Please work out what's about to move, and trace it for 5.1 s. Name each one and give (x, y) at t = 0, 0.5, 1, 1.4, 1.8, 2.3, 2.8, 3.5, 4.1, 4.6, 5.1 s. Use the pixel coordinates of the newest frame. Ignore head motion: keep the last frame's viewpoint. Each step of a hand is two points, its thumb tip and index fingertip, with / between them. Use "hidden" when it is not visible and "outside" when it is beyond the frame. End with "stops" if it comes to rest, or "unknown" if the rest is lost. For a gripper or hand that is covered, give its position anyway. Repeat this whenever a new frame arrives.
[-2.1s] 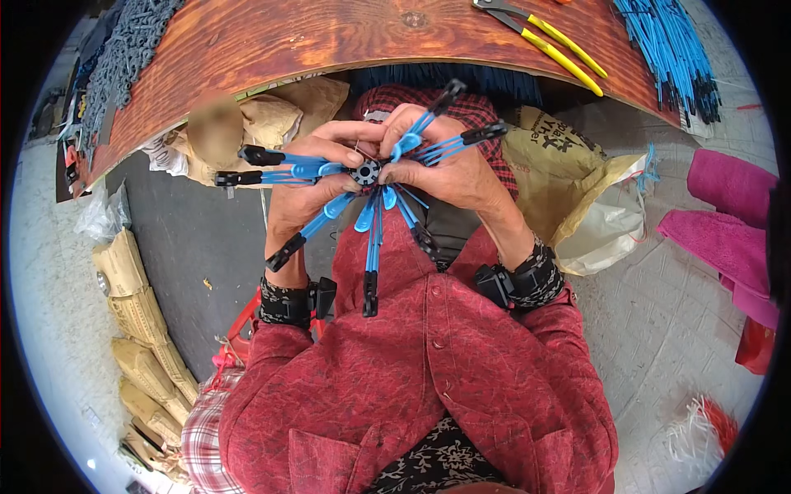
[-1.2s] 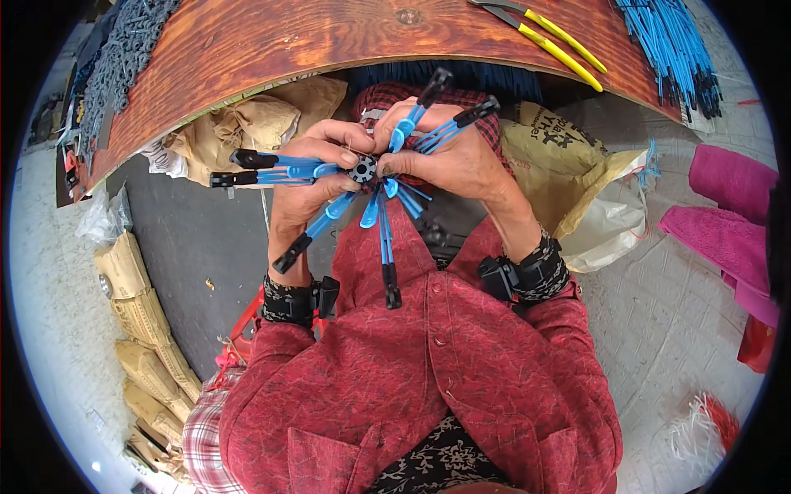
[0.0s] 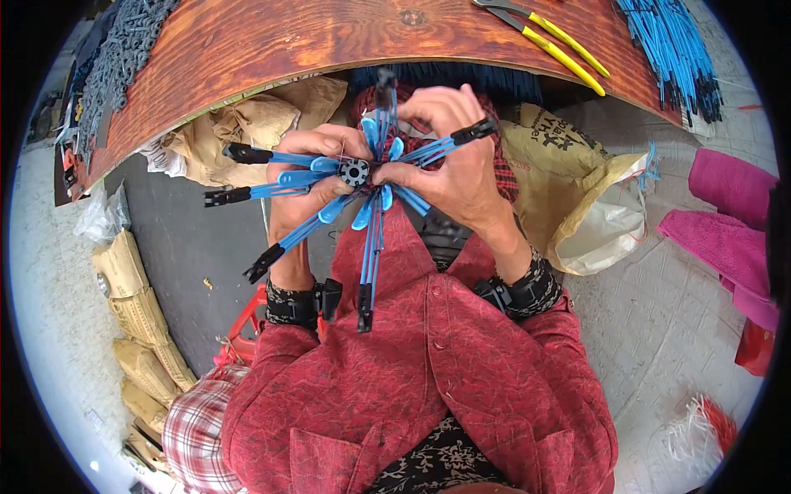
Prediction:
blue umbrella rib frame with gray hub: (355, 173) (356, 173) (359, 175) (363, 176) (362, 185) (367, 170) (367, 176) (372, 168) (366, 169) stops
left hand: (348, 190)/(330, 144) (355, 196)/(335, 153) (363, 191)/(334, 156) (367, 194)/(338, 164) (360, 201)/(336, 158) (367, 193)/(353, 142) (347, 189)/(345, 137) (360, 173)/(323, 95) (354, 183)/(341, 166) (348, 183)/(345, 166) (348, 186)/(345, 160)
right hand: (379, 183)/(404, 112) (381, 181)/(393, 163) (382, 197)/(386, 169) (383, 194)/(382, 165) (387, 197)/(377, 167) (377, 190)/(378, 161) (373, 191)/(372, 161) (373, 189)/(377, 157) (377, 185)/(376, 155) (373, 189)/(372, 159) (372, 190)/(367, 156)

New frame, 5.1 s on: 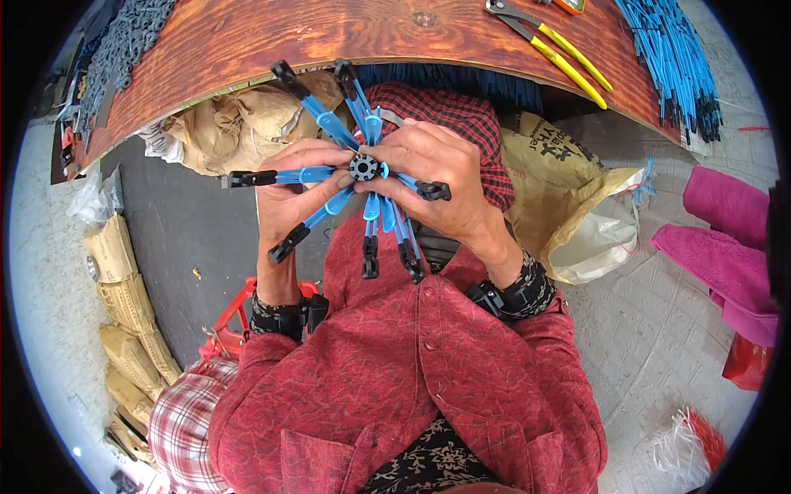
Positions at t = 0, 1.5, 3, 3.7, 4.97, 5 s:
blue umbrella rib frame with gray hub: (363, 167) (347, 155) (354, 169) (362, 178) (357, 149) (358, 149)
left hand: (349, 180)/(348, 154) (366, 177)/(352, 139) (373, 186)/(372, 152) (375, 196)/(380, 161) (329, 155)/(300, 147) (322, 149)/(293, 142)
right hand: (373, 186)/(370, 152) (361, 173)/(368, 147) (377, 173)/(385, 165) (397, 171)/(374, 152) (377, 143)/(385, 141) (378, 143)/(386, 142)

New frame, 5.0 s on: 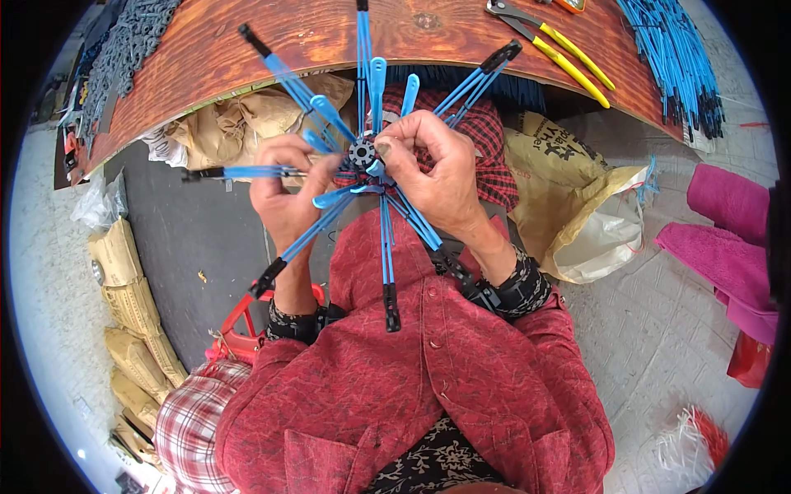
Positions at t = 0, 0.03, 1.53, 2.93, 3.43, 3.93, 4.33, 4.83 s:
blue umbrella rib frame with gray hub: (362, 153) (363, 153) (366, 157) (377, 186) (363, 179) (383, 186) (391, 189) (389, 192)
yellow-handled cutting pliers: (549, 41) (549, 41) (549, 41) (549, 41) (566, 100) (474, 186) (479, 188) (476, 193)
left hand: (334, 159)/(306, 151) (327, 153)/(299, 147) (389, 173)/(388, 142) (408, 219)/(396, 193) (396, 204)/(395, 183) (411, 209)/(422, 169) (414, 213)/(438, 167) (414, 224)/(440, 179)
right hand: (382, 147)/(390, 145) (383, 147)/(391, 145) (391, 142)/(393, 135) (551, 64)/(570, 44) (562, 121)/(552, 137) (494, 216)/(487, 197) (525, 209)/(491, 185) (505, 217)/(491, 196)

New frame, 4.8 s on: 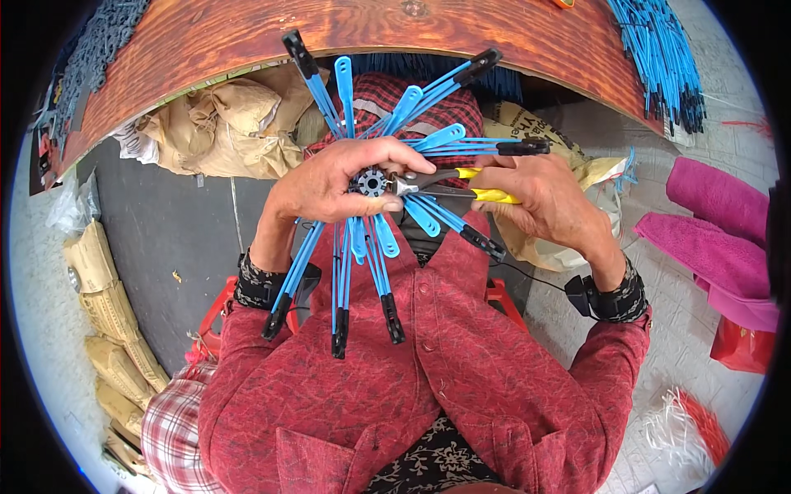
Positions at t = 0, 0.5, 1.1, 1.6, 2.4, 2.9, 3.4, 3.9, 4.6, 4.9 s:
blue umbrella rib frame with gray hub: (372, 183) (359, 173) (354, 157) (374, 175) (355, 171) (353, 167) (359, 176) (338, 158) (328, 156) (344, 182)
yellow-handled cutting pliers: (463, 183) (421, 185) (410, 174) (461, 220) (447, 207) (462, 178) (453, 203) (447, 167) (432, 170) (442, 216)
left hand: (398, 216)/(425, 169) (384, 213)/(403, 169) (375, 193)/(393, 151) (392, 212)/(414, 160) (379, 215)/(397, 168) (383, 206)/(404, 144) (384, 218)/(407, 162) (371, 193)/(382, 133) (362, 191)/(373, 138) (361, 228)/(388, 166)
right hand: (490, 207)/(477, 186) (414, 214)/(435, 193) (397, 194)/(419, 180) (465, 234)/(463, 250) (464, 248)/(444, 207) (485, 210)/(492, 147) (480, 196)/(469, 230) (478, 206)/(481, 149) (460, 206)/(459, 142) (477, 229)/(442, 238)

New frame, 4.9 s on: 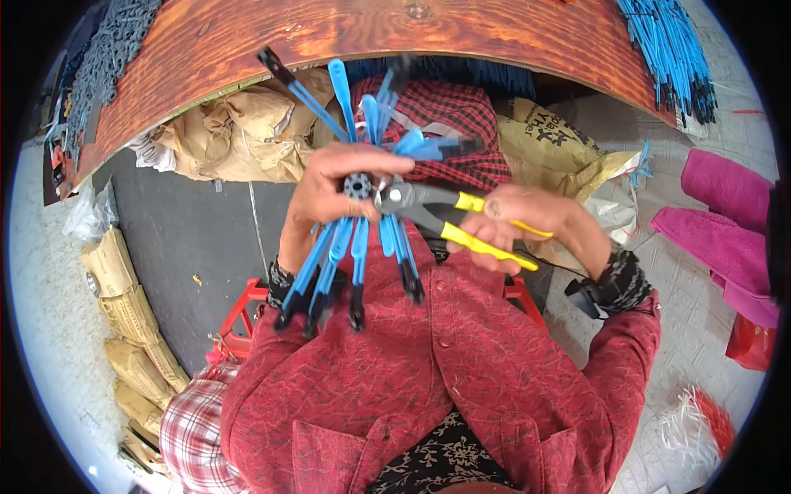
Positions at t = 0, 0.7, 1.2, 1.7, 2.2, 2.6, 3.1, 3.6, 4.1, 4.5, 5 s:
blue umbrella rib frame with gray hub: (358, 186) (367, 188) (361, 183) (376, 175) (369, 165) (262, 160) (342, 150) (351, 198) (339, 222) (215, 258) (167, 65)
yellow-handled cutting pliers: (455, 217) (465, 209) (455, 215) (468, 197) (450, 189) (566, 100) (440, 124) (415, 164) (436, 156) (469, 146) (472, 158)
left hand: (377, 230)/(401, 169) (390, 227)/(418, 168) (377, 228)/(411, 167) (406, 220)/(432, 148) (400, 195)/(423, 138) (281, 127)/(281, 100) (307, 88)/(337, 98) (306, 205)/(351, 181) (316, 239)/(343, 216) (165, 288)/(166, 257) (156, 130)/(141, 103)
right hand: (490, 230)/(456, 239) (490, 224)/(459, 216) (462, 234)/(456, 234) (487, 225)/(484, 206) (464, 213)/(474, 191) (560, 117)/(544, 103) (439, 135)/(438, 131) (413, 171)/(412, 170) (439, 170)/(436, 166) (467, 155)/(462, 151) (471, 167)/(466, 164)

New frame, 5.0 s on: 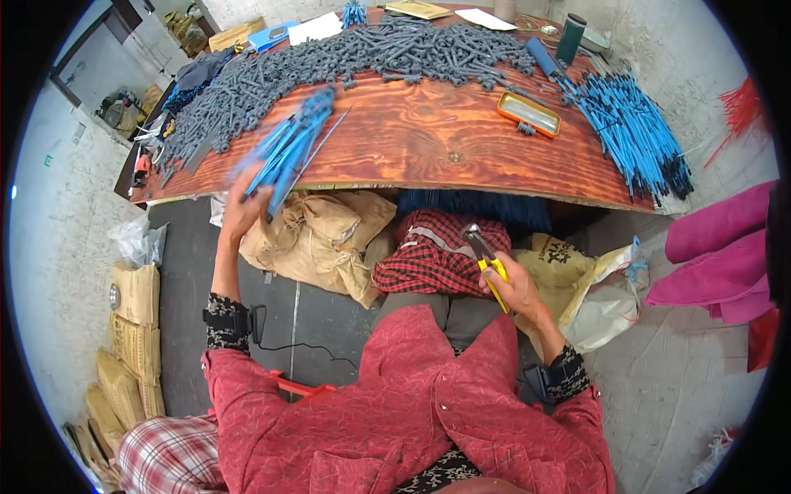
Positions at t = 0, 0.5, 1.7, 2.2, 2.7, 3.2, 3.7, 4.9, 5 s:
blue umbrella rib frame with gray hub: (289, 148) (290, 128) stops
yellow-handled cutting pliers: (489, 263) (518, 156) stops
blue folding umbrella rib with black joints: hidden hidden (595, 129) (518, 111) (484, 88) (497, 112) (471, 139) (462, 153) (465, 159)
left hand: (267, 190)/(261, 164) (259, 143)/(250, 131) (449, 154)/(453, 153) (463, 112)/(443, 78) (448, 74)/(461, 65) (450, 97)/(440, 74) (359, 106)/(429, 109) (418, 107)/(435, 100) (425, 109)/(442, 104)
right hand: (489, 271)/(486, 271) (513, 165)/(524, 153) (617, 151)/(616, 151) (582, 126)/(578, 134) (548, 130)/(559, 124) (529, 176)/(519, 195) (519, 199)/(510, 214) (639, 170)/(635, 169) (650, 172)/(649, 170)

